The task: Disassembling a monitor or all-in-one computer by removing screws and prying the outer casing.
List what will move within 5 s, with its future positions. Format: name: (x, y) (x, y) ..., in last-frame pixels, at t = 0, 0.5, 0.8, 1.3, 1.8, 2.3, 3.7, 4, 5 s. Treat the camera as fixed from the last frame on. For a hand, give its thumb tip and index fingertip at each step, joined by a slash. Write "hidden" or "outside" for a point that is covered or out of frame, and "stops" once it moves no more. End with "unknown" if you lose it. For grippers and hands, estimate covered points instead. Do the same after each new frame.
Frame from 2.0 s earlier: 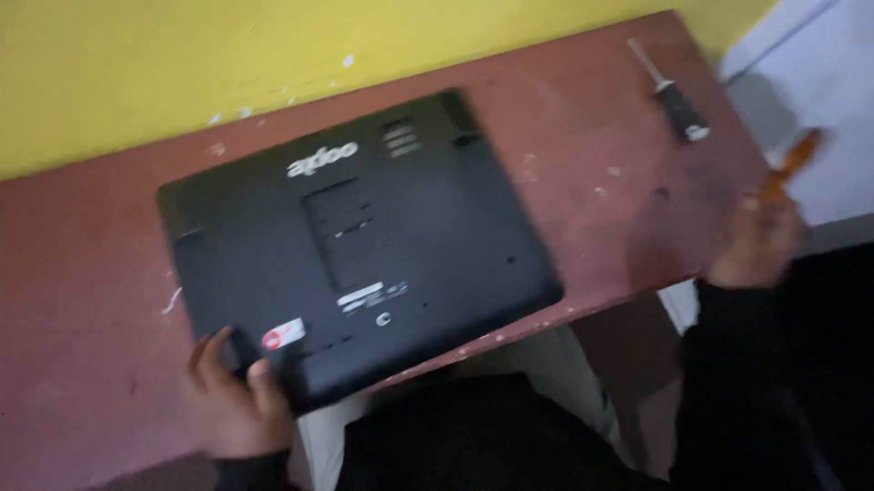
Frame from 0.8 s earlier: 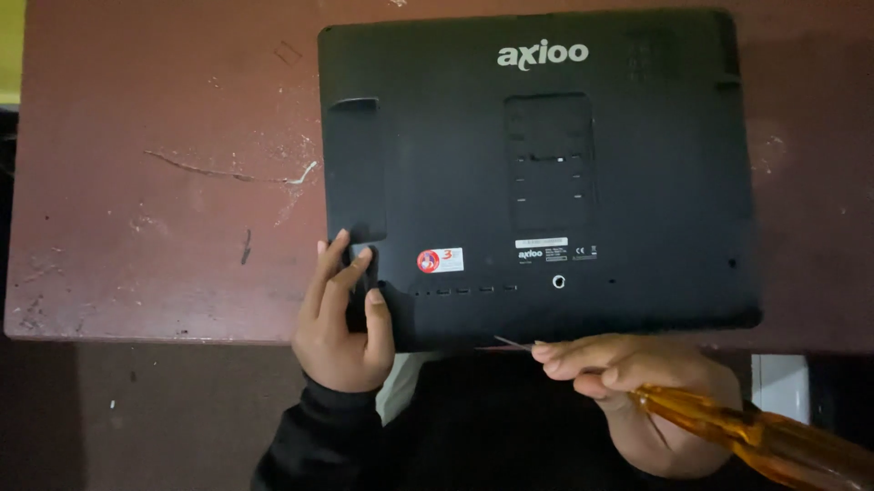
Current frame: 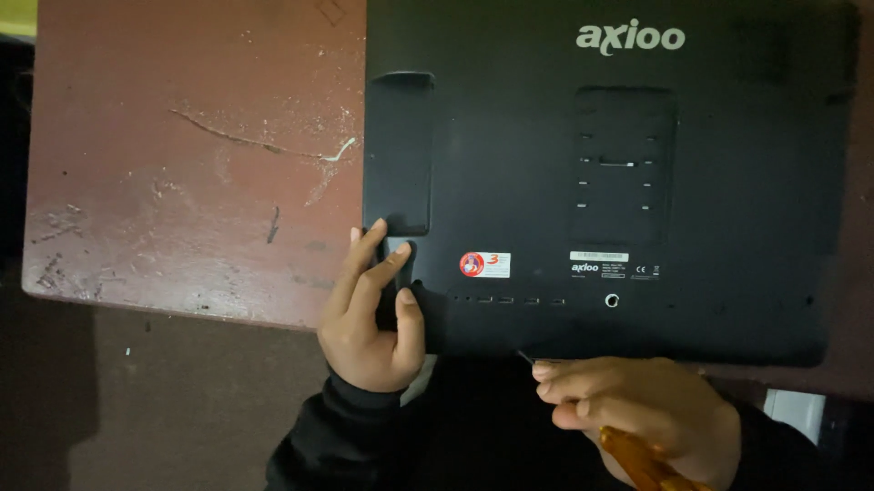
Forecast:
black Axioo monitor: (608, 175) (604, 179) (613, 203) stops
orange-handled screwdriver: (621, 445) (601, 421) (602, 391) outside outside (620, 475) (607, 400) (595, 397) (630, 404)
left hand: (397, 287)/(404, 252) (397, 289)/(405, 254) (439, 307)/(429, 263) outside/(651, 471) outside/(658, 471) (576, 440)/(585, 442) (556, 392)/(565, 392) (548, 394)/(568, 361) (524, 409)/(517, 346)
right hand: (577, 436)/(558, 416) (559, 402)/(531, 381) (534, 365)/(526, 361) (659, 436)/(691, 372) outside outside (551, 406)/(546, 385) (543, 408)/(532, 380) (542, 389)/(533, 367)

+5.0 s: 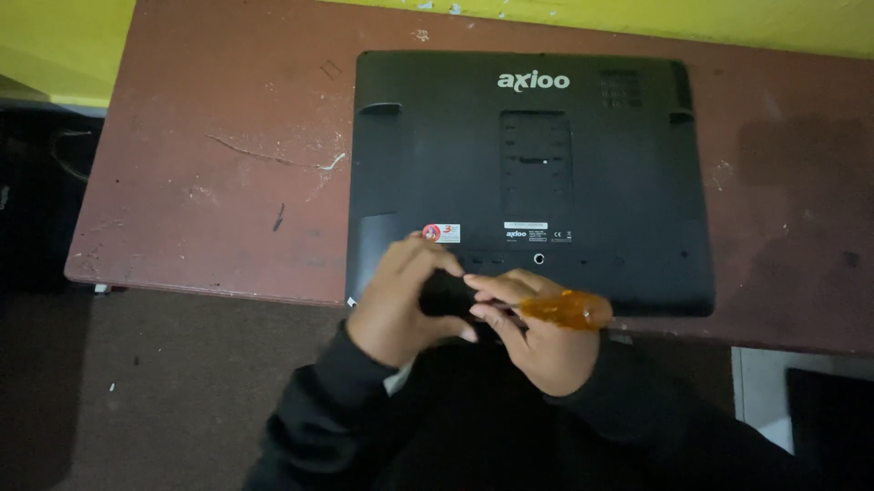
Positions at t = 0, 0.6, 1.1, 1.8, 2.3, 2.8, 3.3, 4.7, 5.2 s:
black Axioo monitor: (530, 180) (530, 180) (530, 180) (530, 180) (489, 189) (511, 193) (539, 186) (520, 198) (540, 193)
orange-handled screwdriver: (544, 308) (605, 286) (634, 294) (629, 279) (856, 242) outside (768, 262) outside (692, 244)
left hand: (473, 335)/(460, 274) (451, 319)/(441, 279) (510, 322)/(500, 321) (574, 344)/(549, 319) (373, 285)/(323, 241) (396, 293)/(344, 227) (433, 322)/(374, 226) (413, 325)/(364, 232) (432, 324)/(377, 238)
right hand: (480, 306)/(473, 288) (505, 295)/(496, 284) (575, 306)/(544, 308) (610, 314)/(600, 320) (857, 274)/(841, 286) outside (731, 273)/(727, 267) outside (629, 268)/(619, 268)

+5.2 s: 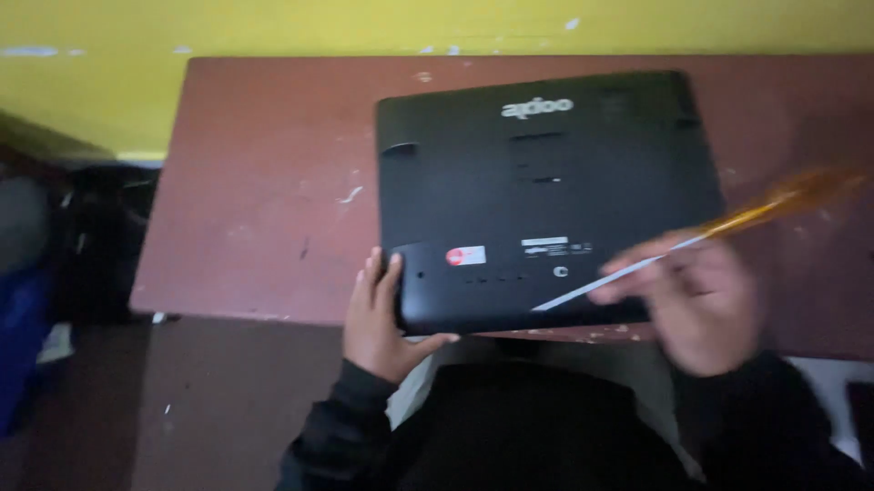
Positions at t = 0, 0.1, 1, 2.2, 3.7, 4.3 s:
orange-handled screwdriver: (703, 235) (568, 257) (427, 320) (359, 336) (380, 290) (387, 291)
left hand: (455, 338)/(396, 257) (452, 343)/(391, 259) (392, 339)/(353, 267) (399, 328)/(396, 322) (414, 329)/(390, 305) (396, 321)/(394, 316)
right hand: (644, 264)/(634, 265) (510, 280)/(486, 295) (394, 324)/(395, 326) (325, 361)/(295, 376) (354, 315)/(355, 311) (363, 317)/(363, 321)

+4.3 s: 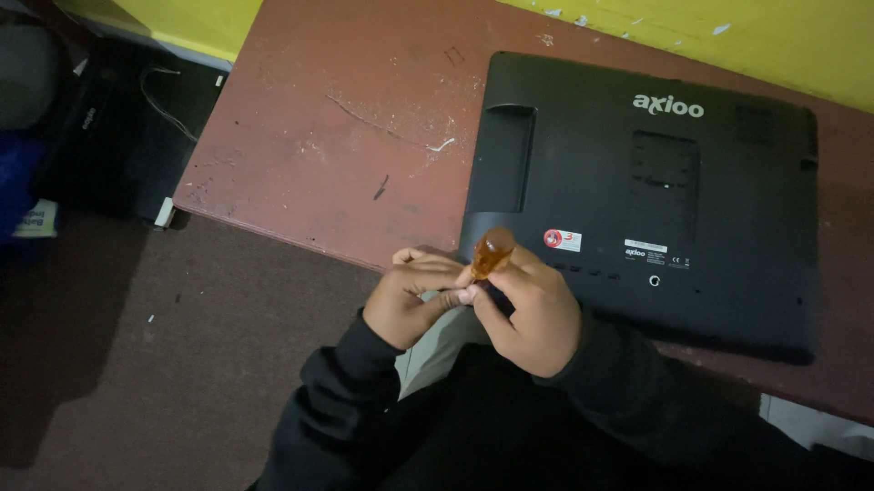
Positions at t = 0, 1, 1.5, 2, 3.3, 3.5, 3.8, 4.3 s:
orange-handled screwdriver: (486, 259) (499, 258) (537, 244) (667, 258) (790, 354) (768, 349) (757, 347) outside
left hand: (479, 293)/(478, 287) (483, 299)/(484, 286) (464, 285)/(466, 266) (497, 320)/(492, 310) (749, 403)/(743, 390) (768, 410)/(743, 389) (757, 425)/(741, 386) (618, 333)/(616, 316)
right hand: (465, 281)/(461, 285) (476, 283)/(464, 285) (494, 275)/(480, 277) (579, 295)/(569, 312) (725, 383)/(697, 376) (700, 385)/(682, 382) (692, 391)/(682, 392) outside

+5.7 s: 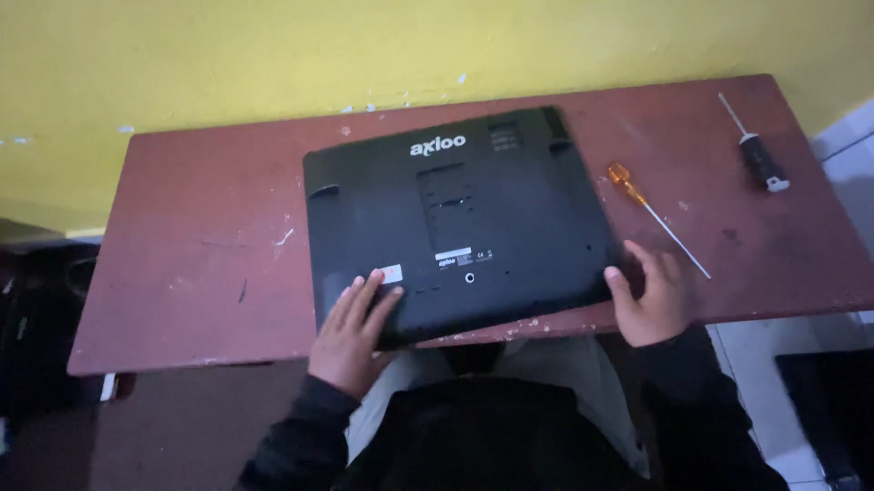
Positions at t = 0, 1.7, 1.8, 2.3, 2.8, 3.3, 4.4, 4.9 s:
black Axioo monitor: (457, 225) (438, 249) (448, 219) (491, 196) (553, 252) (526, 292) (418, 259) (428, 249)
black monitor front bezel: hidden hidden (398, 235) (444, 105) (567, 165) (589, 241) (469, 294) (484, 266)
left hand: (392, 353)/(403, 289) (91, 280)/(44, 232) (143, 218)/(99, 188) (414, 324)/(438, 337) (486, 381)/(490, 370) (414, 350)/(421, 356) (418, 441)/(423, 404) (444, 419)/(453, 380)
right hand: (608, 272)/(626, 243) (702, 291)/(661, 215) (694, 220)/(686, 167) (689, 85)/(670, 142) (731, 261)/(736, 245) (652, 401)/(664, 349) (439, 418)/(427, 395) (449, 410)/(452, 348)

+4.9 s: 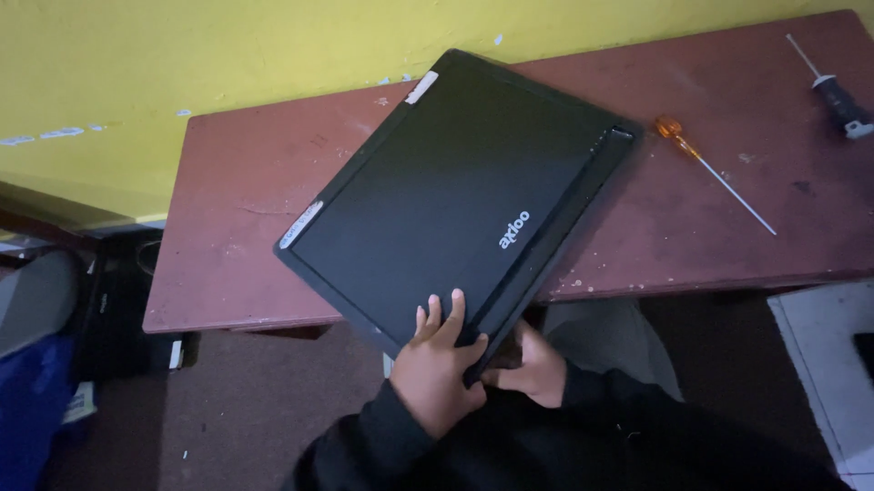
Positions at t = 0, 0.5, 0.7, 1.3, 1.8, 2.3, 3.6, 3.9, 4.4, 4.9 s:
black Axioo monitor: (457, 215) (465, 199) (464, 203) (463, 210) (463, 214) (459, 216) (460, 228) (452, 232) stops
orange-handled screwdriver: (712, 172) (712, 172) (712, 172) (712, 172) (712, 172) (712, 172) (712, 172) (712, 172) (712, 172) (647, 104)
black monitor front bezel: (515, 230) (521, 220) (521, 222) (523, 220) (532, 206) (515, 139) (134, 239) (173, 237) (169, 237) (163, 238)
left hand: (475, 382)/(484, 344) (485, 377)/(492, 329) (497, 379)/(496, 324) (507, 352)/(525, 317) (509, 351)/(537, 314) (484, 318)/(494, 275) (45, 323)/(46, 305) (147, 319)/(109, 310) unknown
right hand: (481, 374)/(483, 316) (490, 372)/(491, 304) (481, 365)/(498, 310) (487, 356)/(491, 325) (491, 362)/(499, 310) (494, 364)/(502, 301) (525, 360)/(515, 335) (569, 330)/(559, 310) (691, 200)/(709, 167) (653, 123)/(644, 119)

